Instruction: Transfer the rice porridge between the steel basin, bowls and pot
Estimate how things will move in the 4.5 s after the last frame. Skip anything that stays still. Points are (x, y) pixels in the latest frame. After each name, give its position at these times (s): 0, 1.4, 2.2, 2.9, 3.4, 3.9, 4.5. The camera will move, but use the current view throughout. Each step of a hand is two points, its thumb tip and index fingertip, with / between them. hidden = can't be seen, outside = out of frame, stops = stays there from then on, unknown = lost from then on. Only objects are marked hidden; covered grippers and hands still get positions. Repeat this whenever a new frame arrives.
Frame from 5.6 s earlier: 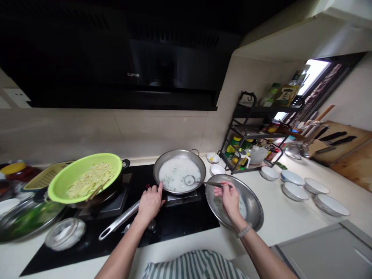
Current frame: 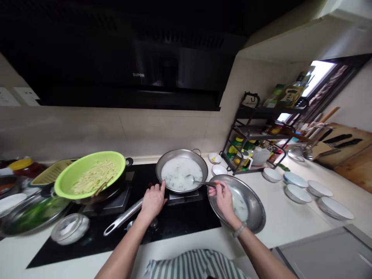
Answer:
steel ladle: (201, 183) (244, 199) (244, 202) (211, 186) (174, 180) (175, 177) (183, 178)
left hand: (165, 198)/(164, 181) (165, 196)/(165, 181) (245, 213)/(251, 214) (212, 200)/(205, 208) (164, 193)/(162, 195) (167, 187)/(168, 187) (173, 184)/(173, 182)
right hand: (217, 182)/(215, 182) (275, 209)/(274, 209) (256, 230)/(244, 220) (249, 215)/(242, 208) (235, 227)/(236, 227) (231, 224)/(228, 220) (251, 213)/(249, 209)

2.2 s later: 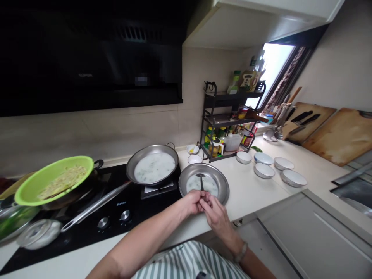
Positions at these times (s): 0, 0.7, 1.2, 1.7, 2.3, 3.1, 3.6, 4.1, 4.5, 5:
steel ladle: (202, 184) (171, 175) (140, 175) (142, 172) (148, 171) (150, 170) (151, 172) (151, 172) (153, 174) (158, 173)
left hand: (205, 194)/(208, 194) (169, 187)/(165, 195) (129, 187)/(127, 189) (135, 182)/(135, 182) (136, 178)/(137, 176) (138, 179)/(139, 177) (140, 179)/(140, 178) (140, 180)/(140, 180) (143, 181)/(143, 182) (148, 181)/(148, 182)
right hand: (208, 206)/(198, 200) (206, 195)/(202, 190) (195, 207)/(197, 207) (189, 205)/(189, 202) (209, 193)/(211, 190) (215, 204)/(219, 204) (209, 201)/(214, 200) (210, 199)/(216, 199) (207, 199)/(211, 199) (206, 199)/(209, 198)

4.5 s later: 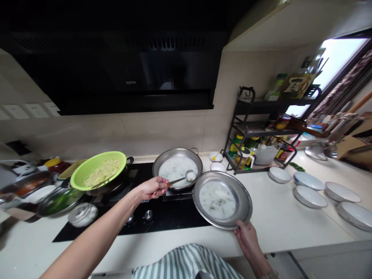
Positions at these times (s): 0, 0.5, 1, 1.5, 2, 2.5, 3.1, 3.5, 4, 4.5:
steel ladle: (180, 180) (186, 180) (199, 191) (176, 175) (174, 179) (173, 179) (179, 178) (196, 187) (200, 190) (170, 176)
left hand: (171, 186)/(170, 187) (176, 188)/(175, 188) (183, 209)/(187, 207) (173, 183)/(170, 187) (170, 185)/(170, 185) (166, 187)/(166, 185) (169, 187)/(170, 185) (187, 195)/(186, 196) (189, 206)/(190, 206) (168, 185)/(166, 188)

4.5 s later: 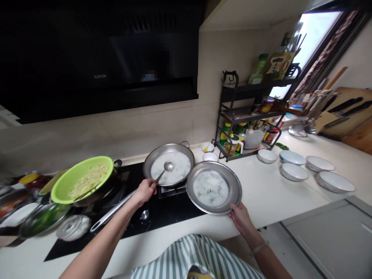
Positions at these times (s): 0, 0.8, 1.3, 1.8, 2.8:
steel ladle: (162, 174) (162, 176) (165, 176) (186, 184) (161, 172)
left hand: (160, 184)/(158, 186) (156, 185)/(157, 184) (158, 186)/(158, 184) (180, 192)/(179, 195) (158, 184)/(158, 187)

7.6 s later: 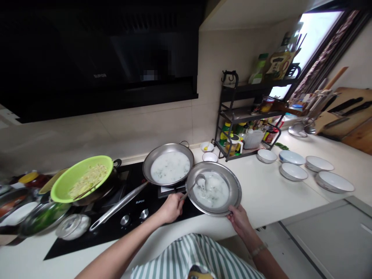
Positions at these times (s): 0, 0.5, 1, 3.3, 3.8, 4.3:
steel ladle: (192, 187) (182, 174) (155, 171) (194, 182) (162, 171) (168, 173)
left hand: (186, 202)/(185, 207) (174, 188)/(176, 189) (153, 180)/(152, 183) (181, 206)/(185, 198) (159, 180)/(158, 184) (163, 180)/(162, 180)

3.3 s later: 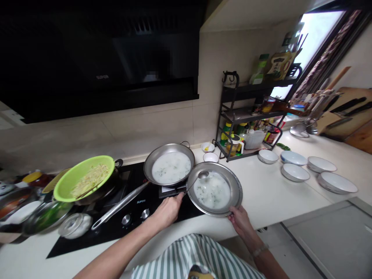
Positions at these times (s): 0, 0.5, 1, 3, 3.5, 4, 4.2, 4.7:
steel ladle: (195, 182) (162, 171) (168, 173) (193, 188) (193, 187) (161, 172) (164, 177) (167, 175)
left hand: (182, 206)/(186, 198) (160, 180)/(159, 184) (163, 180)/(163, 180) (185, 204)/(186, 206) (185, 199)/(187, 202) (158, 185)/(158, 187) (160, 187)/(157, 189) (160, 184)/(160, 184)

